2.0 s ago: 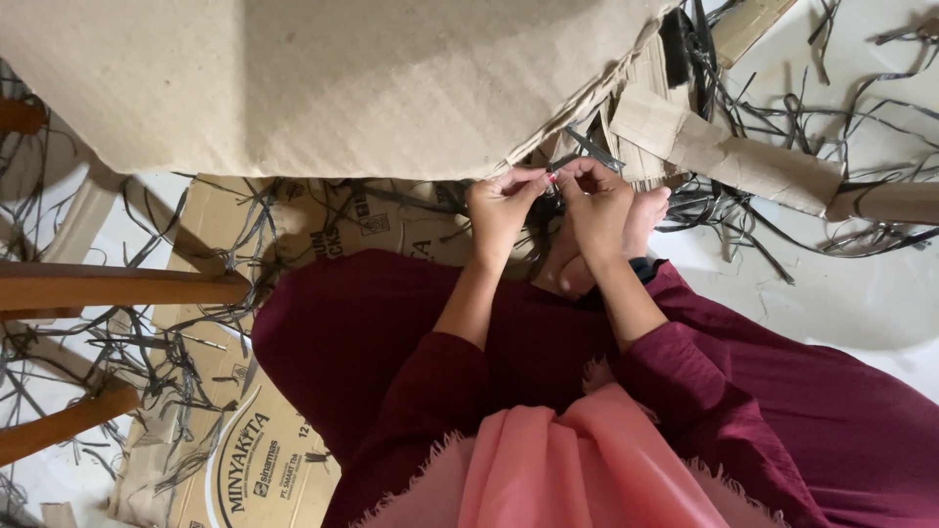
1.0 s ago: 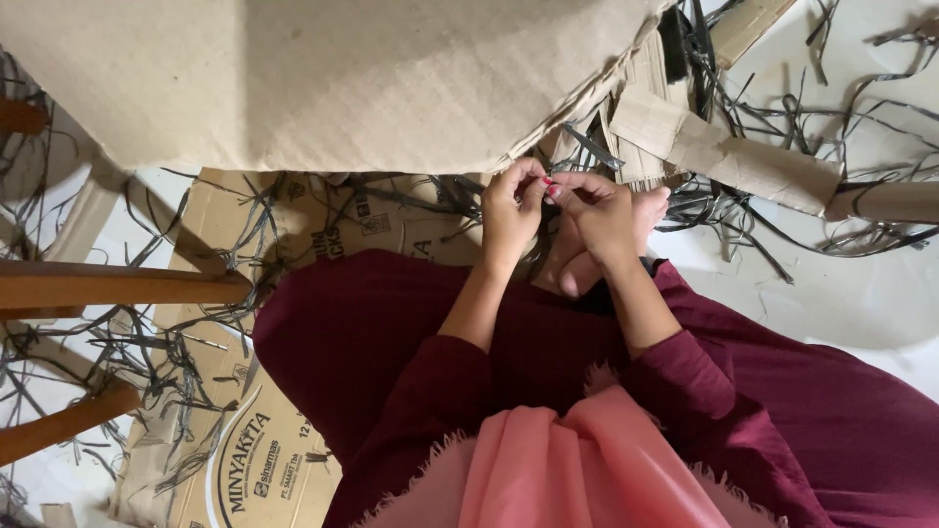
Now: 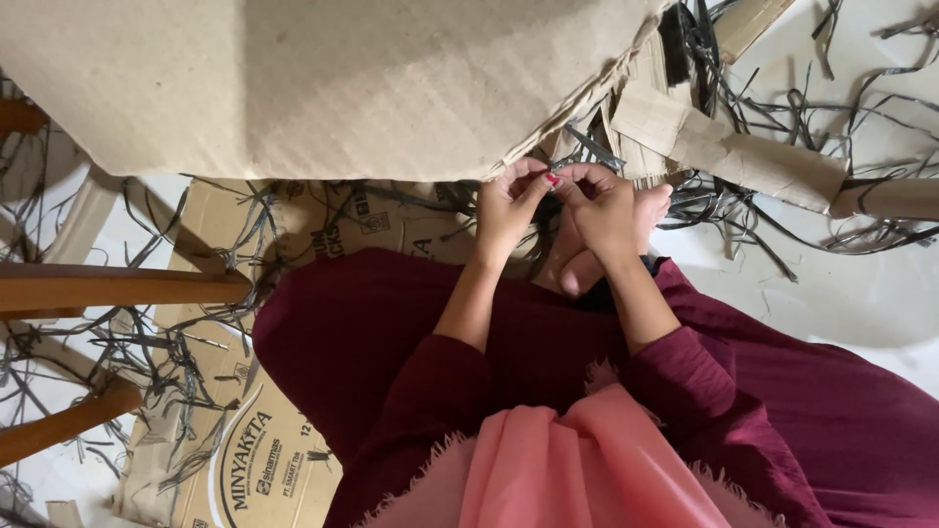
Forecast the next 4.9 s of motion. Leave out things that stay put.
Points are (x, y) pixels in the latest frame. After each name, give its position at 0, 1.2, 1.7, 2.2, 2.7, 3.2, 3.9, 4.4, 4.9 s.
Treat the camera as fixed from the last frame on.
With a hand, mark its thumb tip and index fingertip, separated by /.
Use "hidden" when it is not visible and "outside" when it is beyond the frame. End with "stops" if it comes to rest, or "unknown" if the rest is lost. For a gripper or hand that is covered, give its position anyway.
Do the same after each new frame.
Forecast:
left hand: (554, 176)/(545, 170) (547, 178)/(547, 168) (544, 180)/(546, 173) (548, 179)/(548, 171) (537, 171)/(535, 164) (533, 167)/(523, 148) (507, 207)/(505, 189) (554, 231)/(541, 216) (530, 261)/(536, 258)
right hand: (550, 179)/(551, 173) (557, 175)/(557, 175) (557, 178)/(555, 177) (555, 175)/(556, 176) (561, 179)/(566, 178) (583, 165)/(604, 161) (574, 209)/(571, 203) (589, 187)/(597, 174) (583, 192)/(581, 186)

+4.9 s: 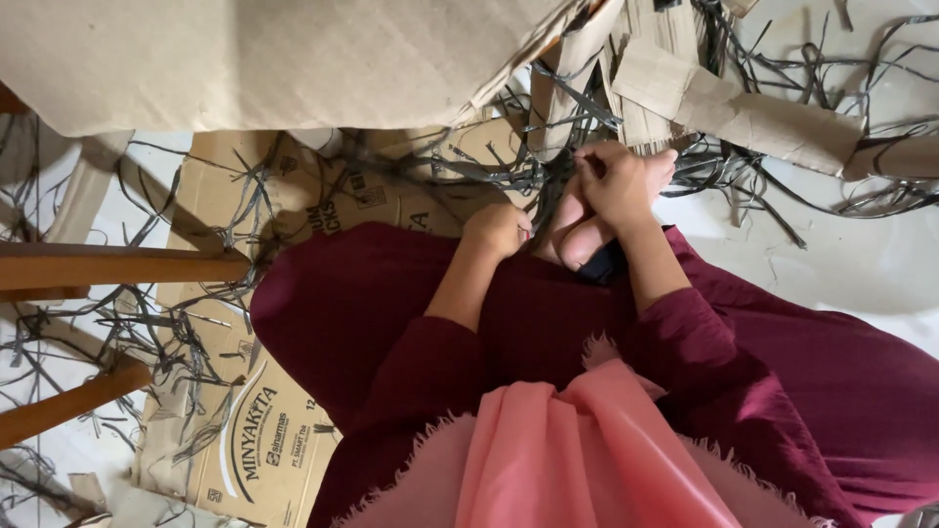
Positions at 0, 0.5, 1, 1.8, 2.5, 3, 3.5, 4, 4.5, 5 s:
black raffia strand: hidden (534, 181) (539, 179) (521, 184) (517, 171) (506, 208) (589, 147) (691, 84) (614, 89) (544, 135)
left hand: (527, 234)/(534, 231) (528, 183)/(527, 174) (525, 190)/(518, 185) (499, 182)/(504, 181) (489, 167)/(499, 164) (511, 176)/(535, 201) (532, 170)/(531, 162) (562, 219)/(552, 212) (503, 151)/(473, 148) (509, 147)/(514, 138)
right hand: (580, 161)/(579, 155) (572, 166)/(570, 158) (574, 166)/(573, 158) (528, 188)/(528, 167) (500, 207)/(509, 196) (506, 216)/(494, 223) (646, 131)/(640, 136) (734, 82)/(727, 85) (636, 52)/(625, 65) (585, 104)/(588, 108)

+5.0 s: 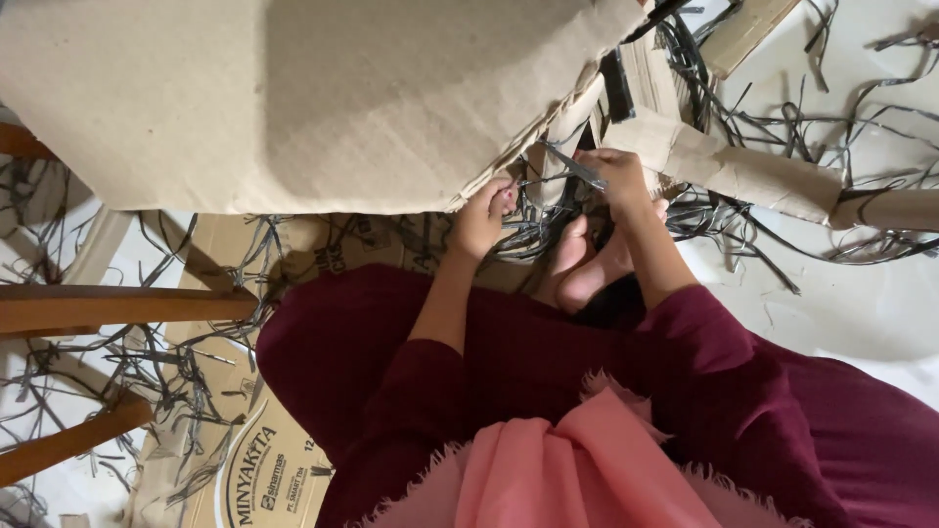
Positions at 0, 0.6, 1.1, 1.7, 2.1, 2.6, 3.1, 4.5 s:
black raffia strand: (540, 182) (561, 209) (558, 213) (543, 208) (542, 197) (546, 217) (555, 207) (560, 209)
left hand: (506, 192)/(511, 184) (544, 220)/(557, 215) (541, 214)/(565, 208) (540, 202)/(542, 191) (537, 199)/(526, 180) (534, 208)/(537, 210) (496, 202)/(493, 205) (556, 195)/(554, 193)
right hand: (578, 153)/(581, 157) (576, 216)/(580, 219) (547, 231)/(546, 222) (559, 214)/(544, 214) (561, 210)/(551, 211) (546, 217)/(548, 215) (579, 189)/(587, 199) (550, 219)/(553, 211)

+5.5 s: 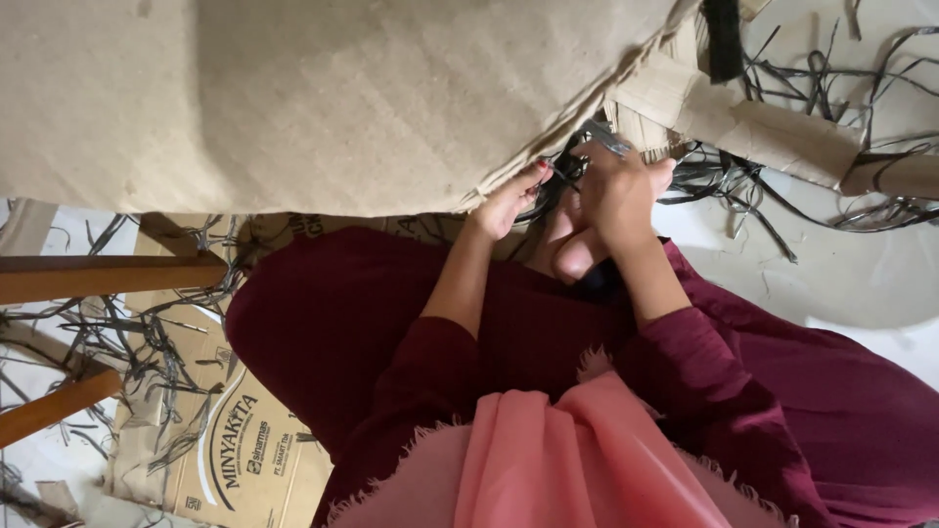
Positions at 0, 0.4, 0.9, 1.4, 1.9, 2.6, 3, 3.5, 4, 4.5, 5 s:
black raffia strand: (560, 170) (554, 175) (549, 171) (546, 170) (549, 167) (542, 176) (543, 176) (550, 171) (548, 163) (541, 170) hidden
left hand: (548, 164)/(551, 164) (550, 172)/(549, 169) (543, 174)/(546, 178) (547, 166)/(542, 168) (546, 168)/(543, 165) (550, 172)/(543, 169) (550, 173)/(539, 171) (528, 170)/(529, 174) (524, 164)/(519, 149) (494, 224)/(490, 207) (556, 229)/(576, 218)
right hand: (594, 164)/(578, 149) (556, 174)/(555, 177) (537, 170)/(542, 167) (544, 171)/(547, 165) (552, 170)/(551, 161) (542, 184)/(547, 174) (545, 184)/(546, 175) (567, 168)/(562, 162) (576, 166)/(572, 150) (557, 175)/(589, 138) (615, 142)/(629, 117)

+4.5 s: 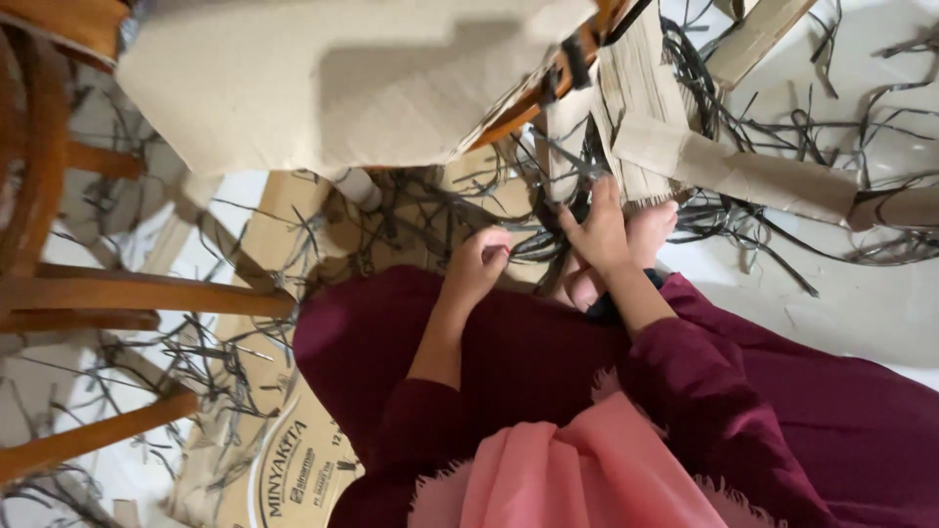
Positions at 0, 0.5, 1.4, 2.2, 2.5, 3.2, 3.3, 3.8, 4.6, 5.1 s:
wooden chair wrapped in cardboard: (374, 91) (374, 91) (437, 78) (480, 40) (484, 28) (470, 11) (476, 23) (491, 7) (542, 6) (542, 6)
bunch of black raffia strings: hidden hidden hidden hidden hidden (439, 191) (439, 191) (439, 191) (439, 191) (402, 200)
left hand: (513, 251)/(510, 238) (565, 252)/(580, 240) (377, 184)/(327, 182) (352, 120)/(337, 131) (345, 98)/(318, 99) (316, 74)/(284, 62) (320, 74)/(287, 61) (321, 86)/(289, 64) (379, 174)/(383, 158) (314, 198)/(311, 177)
right hand: (566, 211)/(590, 179) (617, 185)/(626, 164) (538, 195)/(563, 162) (533, 181)/(542, 166) (528, 154)/(536, 137) (511, 117)/(519, 101) (511, 112)/(519, 90) (503, 95)/(519, 60) (398, 115)/(420, 75) (435, 190)/(435, 185)

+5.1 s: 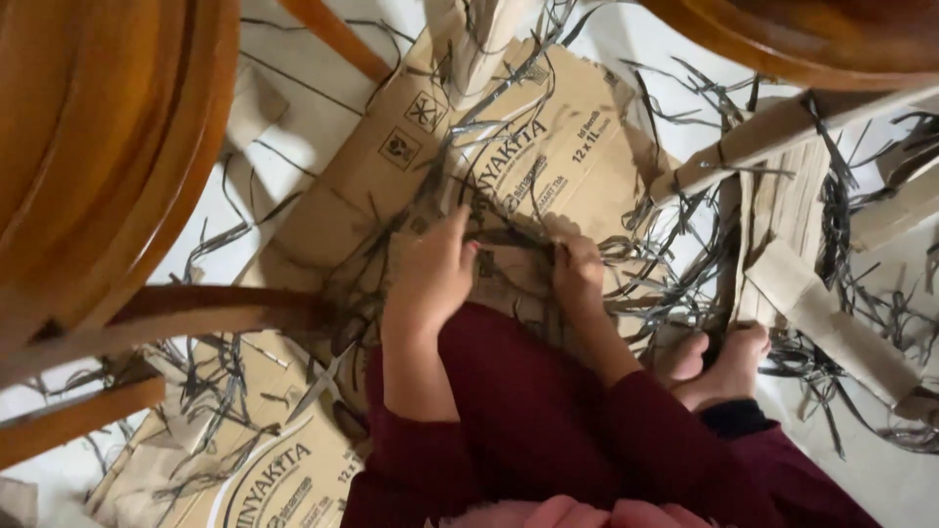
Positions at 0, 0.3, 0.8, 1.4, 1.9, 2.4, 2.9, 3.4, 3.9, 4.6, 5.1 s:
bunch of black raffia strings: (514, 239) (520, 251) (623, 276) (671, 332) (639, 324) (675, 342) (646, 327) (655, 323) (655, 331) (628, 456) outside
folded corrugated cardboard sheet: (778, 213) (778, 213) (778, 213) (778, 213) (778, 213) (778, 213) (778, 213) (787, 197) (808, 195) (816, 353) (449, 392)
flat cardboard strip: (833, 320) (833, 320) (833, 320) (833, 320) (833, 320) (833, 320) (847, 326) (857, 330) (886, 351) hidden hidden
left hand: (478, 251)/(466, 212) (495, 262)/(482, 215) (644, 322)/(664, 265) (625, 350)/(590, 246) (654, 363)/(633, 369) (732, 339)/(695, 321) (687, 314)/(689, 324) (701, 314)/(698, 319) (706, 318)/(707, 321) (661, 469)/(671, 420) outside
right hand: (553, 240)/(556, 236) (540, 269)/(540, 262) (648, 300)/(652, 295) (733, 333)/(713, 329) (699, 316)/(684, 316) (724, 349)/(717, 335) (777, 315)/(805, 281) (757, 277)/(776, 269) (785, 319)/(813, 290) (802, 459)/(795, 479) outside

